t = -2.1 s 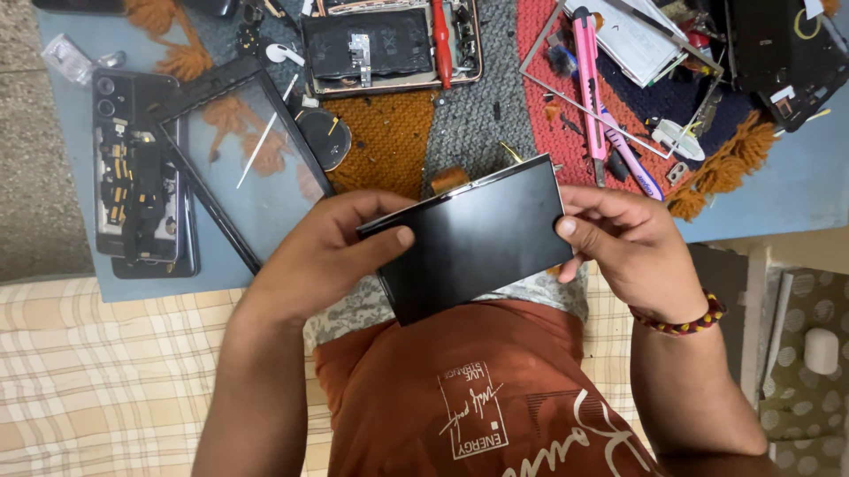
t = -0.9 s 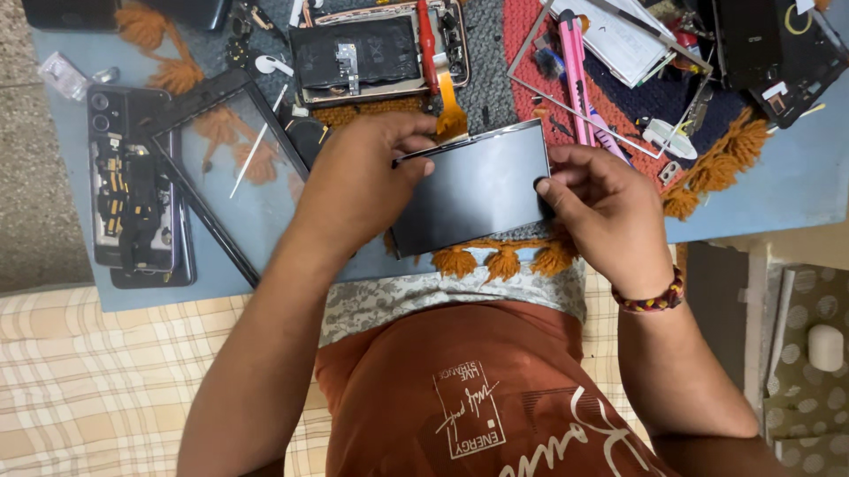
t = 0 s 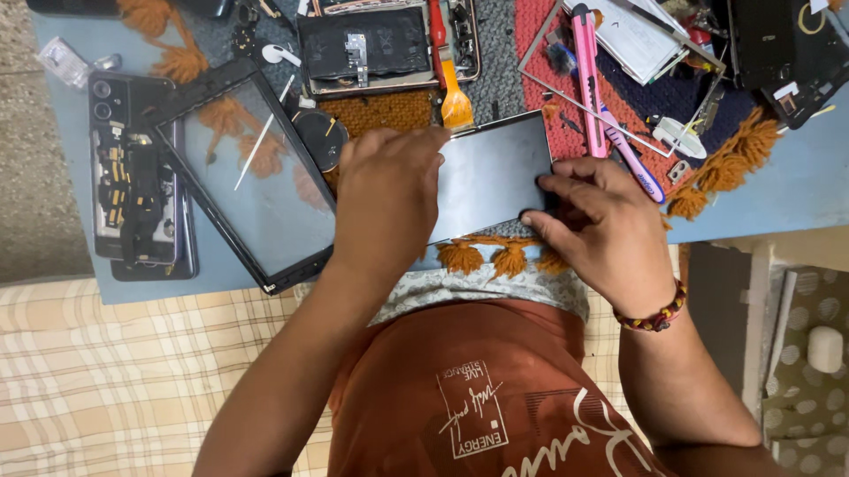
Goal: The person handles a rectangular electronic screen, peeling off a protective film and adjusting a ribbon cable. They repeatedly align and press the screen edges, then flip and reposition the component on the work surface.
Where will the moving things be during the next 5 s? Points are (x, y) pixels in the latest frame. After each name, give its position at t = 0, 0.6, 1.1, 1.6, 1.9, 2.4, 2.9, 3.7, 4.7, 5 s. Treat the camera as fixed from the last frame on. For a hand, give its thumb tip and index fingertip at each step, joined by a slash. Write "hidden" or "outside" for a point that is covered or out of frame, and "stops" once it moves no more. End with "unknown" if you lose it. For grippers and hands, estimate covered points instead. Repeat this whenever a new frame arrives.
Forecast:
left hand: (435, 161)/(446, 131) (469, 209)/(445, 151) (438, 253)/(418, 178) (438, 251)/(419, 184) (437, 252)/(421, 179) (434, 254)/(419, 176) (436, 256)/(419, 177) (440, 247)/(418, 172) (418, 225)/(434, 189) (419, 223)/(434, 186)
right hand: (527, 220)/(545, 180) (528, 222)/(546, 182) (529, 220)/(545, 181) (530, 221)/(546, 182) (529, 220)/(545, 181) (531, 224)/(543, 178) (534, 227)/(544, 178) (534, 220)/(538, 187) (545, 207)/(545, 176) (537, 209)/(544, 181)

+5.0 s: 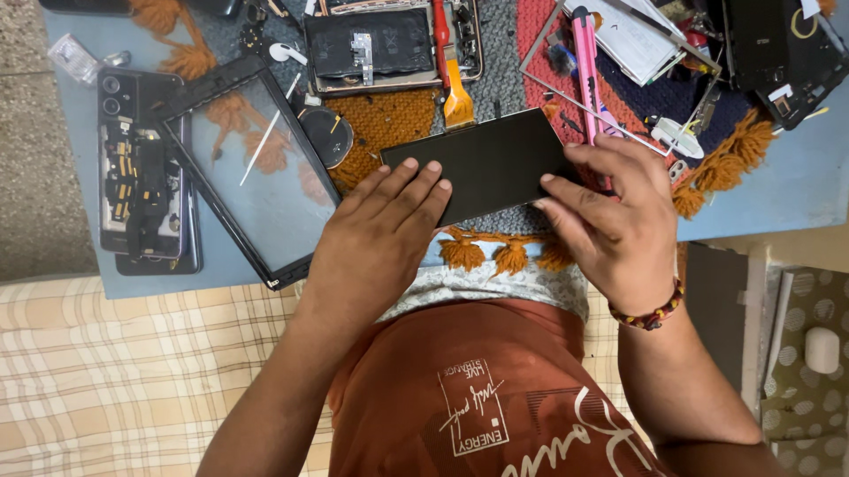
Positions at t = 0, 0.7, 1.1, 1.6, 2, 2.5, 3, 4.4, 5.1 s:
black rectangular LCD screen with orange ribbon cable: (479, 171) (480, 169) (480, 170) (481, 171) (479, 189) (487, 190) stops
left hand: (426, 219)/(440, 182) (426, 220)/(440, 180) (426, 220)/(440, 180) (419, 235)/(395, 157) (389, 209)/(405, 189) (417, 218)/(423, 185) (429, 225)/(432, 179) stops
right hand: (542, 206)/(549, 178) (530, 207)/(513, 182) (527, 208)/(514, 182) (537, 203)/(525, 180) (537, 214)/(532, 198) (510, 245)/(514, 211) (470, 291)/(444, 169) (453, 291)/(421, 161) (455, 289)/(416, 161)

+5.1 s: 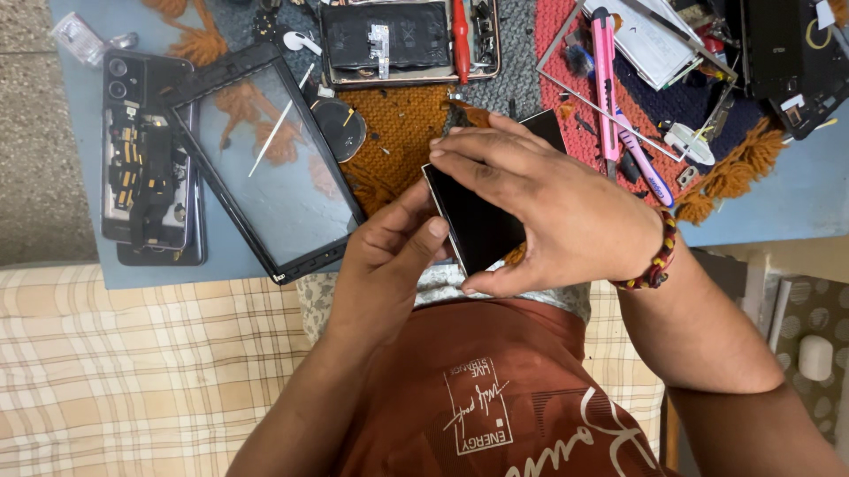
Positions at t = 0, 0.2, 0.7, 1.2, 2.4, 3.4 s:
black rectangular LCD screen with orange ribbon cable: (508, 191) (508, 191) (506, 191) (503, 191) (490, 179) (491, 182)
left hand: (439, 225)/(441, 177) (440, 223)/(442, 175) (436, 224)/(438, 179) (435, 222)/(437, 179) (412, 231)/(401, 183) (410, 237)/(400, 184)
right hand: (470, 288)/(437, 156) (472, 288)/(435, 156) (474, 284)/(434, 164) (467, 281)/(426, 166) (520, 256)/(523, 150) (510, 249)/(520, 181)

